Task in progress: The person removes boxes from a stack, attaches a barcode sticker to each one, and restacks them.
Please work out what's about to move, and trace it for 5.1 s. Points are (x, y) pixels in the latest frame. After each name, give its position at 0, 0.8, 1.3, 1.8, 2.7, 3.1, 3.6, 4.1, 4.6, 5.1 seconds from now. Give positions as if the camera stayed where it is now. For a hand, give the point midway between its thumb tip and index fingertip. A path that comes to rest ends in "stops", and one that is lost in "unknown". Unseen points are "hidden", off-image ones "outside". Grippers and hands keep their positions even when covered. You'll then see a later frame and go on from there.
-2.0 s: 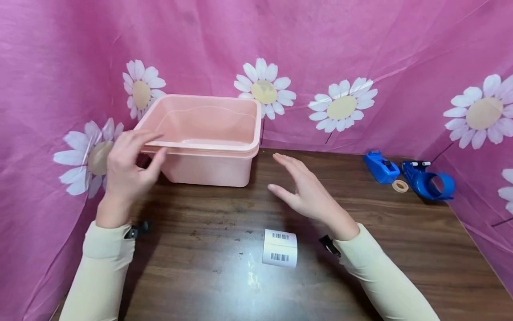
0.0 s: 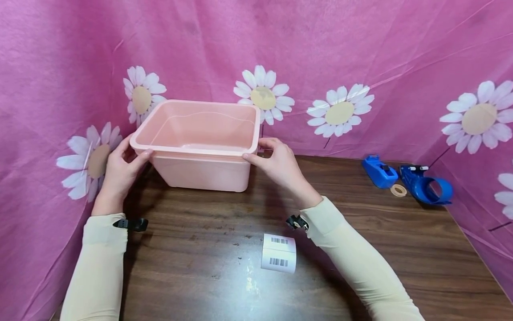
pink plastic bin: (199, 137) (198, 137) (198, 136) (199, 136) (199, 133) (199, 133) (198, 132) (199, 127) (197, 123) (195, 113)
right hand: (253, 149) (254, 147) (255, 146) (255, 146) (255, 138) (254, 138) (254, 130) (258, 119) (256, 112) (256, 100)

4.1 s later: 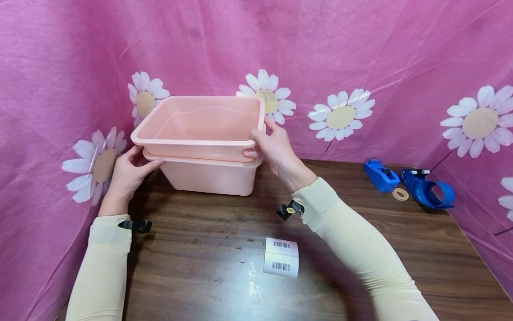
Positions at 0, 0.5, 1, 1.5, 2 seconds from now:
pink plastic bin: (202, 131) (201, 127) (198, 118) (197, 109) (196, 95)
right hand: (261, 123) (258, 116) (258, 104) (262, 96) (272, 83)

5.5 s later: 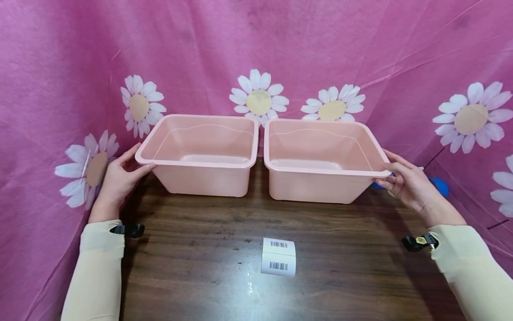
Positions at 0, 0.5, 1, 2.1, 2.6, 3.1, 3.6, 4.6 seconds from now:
barcode label backing sheet: (279, 257) (279, 257) (279, 257) (279, 257) (279, 257) (279, 257) (278, 257) (286, 178)
white barcode sticker: (279, 244) (279, 244) (279, 244) (279, 244) (279, 244) (279, 245) (278, 246) (286, 164)
left hand: (149, 154) (146, 154) (137, 161) (260, 250) (269, 259) (271, 260) (269, 263) (272, 185)
right hand: (392, 157) (396, 161) (401, 174) (335, 239) (313, 261) (303, 262) (297, 263) (310, 176)

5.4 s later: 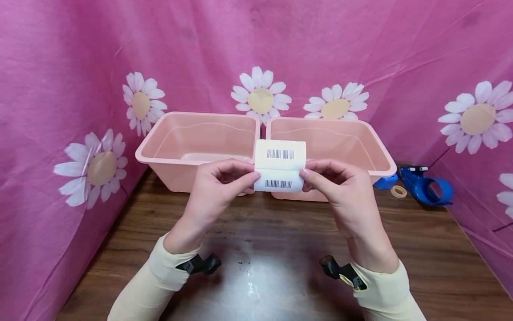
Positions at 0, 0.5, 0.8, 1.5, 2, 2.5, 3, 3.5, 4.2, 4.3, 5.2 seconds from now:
barcode label backing sheet: (280, 167) (281, 166) (280, 167) (281, 166) (283, 167) (271, 166) (267, 169) (268, 174) (276, 189) (275, 189) (274, 177)
white barcode sticker: (281, 154) (281, 154) (281, 154) (281, 154) (285, 158) (274, 159) (268, 163) (270, 166) (283, 173) (283, 172) (305, 162)
left hand: (262, 175) (263, 174) (262, 173) (265, 174) (273, 181) (276, 186) (277, 187) (278, 188) (270, 186) (266, 186) (259, 184)
right hand: (308, 170) (309, 169) (308, 170) (314, 164) (295, 174) (281, 181) (280, 184) (284, 183) (304, 174) (306, 173) (333, 159)

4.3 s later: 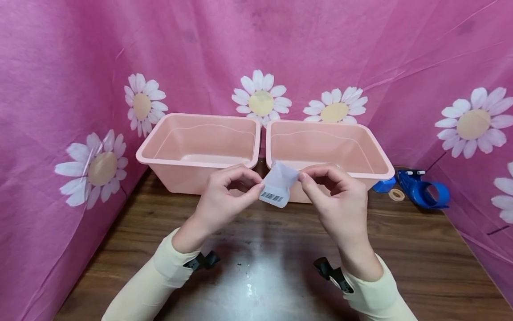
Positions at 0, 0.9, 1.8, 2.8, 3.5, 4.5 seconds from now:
barcode label backing sheet: (276, 191) (275, 179) (274, 197) (276, 254) stops
white barcode sticker: (284, 174) (306, 164) (323, 173) (329, 177) (326, 178) (298, 173)
left hand: (267, 188) (260, 185) (262, 202) (269, 253) (265, 255) (304, 188)
right hand: (307, 174) (333, 162) (352, 172) (360, 175) (357, 177) (323, 174)

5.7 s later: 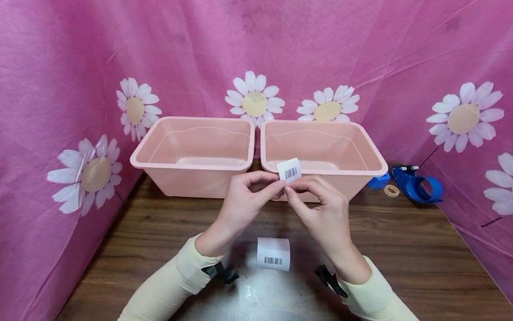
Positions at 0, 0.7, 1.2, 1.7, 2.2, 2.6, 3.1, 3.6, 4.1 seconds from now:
white barcode sticker: (289, 171) (293, 171) (294, 173) (291, 175) (289, 173) (272, 180) (228, 190) (207, 186) (193, 181)
left hand: (289, 183) (283, 182) (282, 183) (279, 179) (275, 176) (259, 183) (220, 196) (199, 192) (188, 188)
right hand: (293, 188) (306, 179) (322, 168) (318, 176) (314, 177) (296, 182) (246, 195) (223, 195) (208, 190)

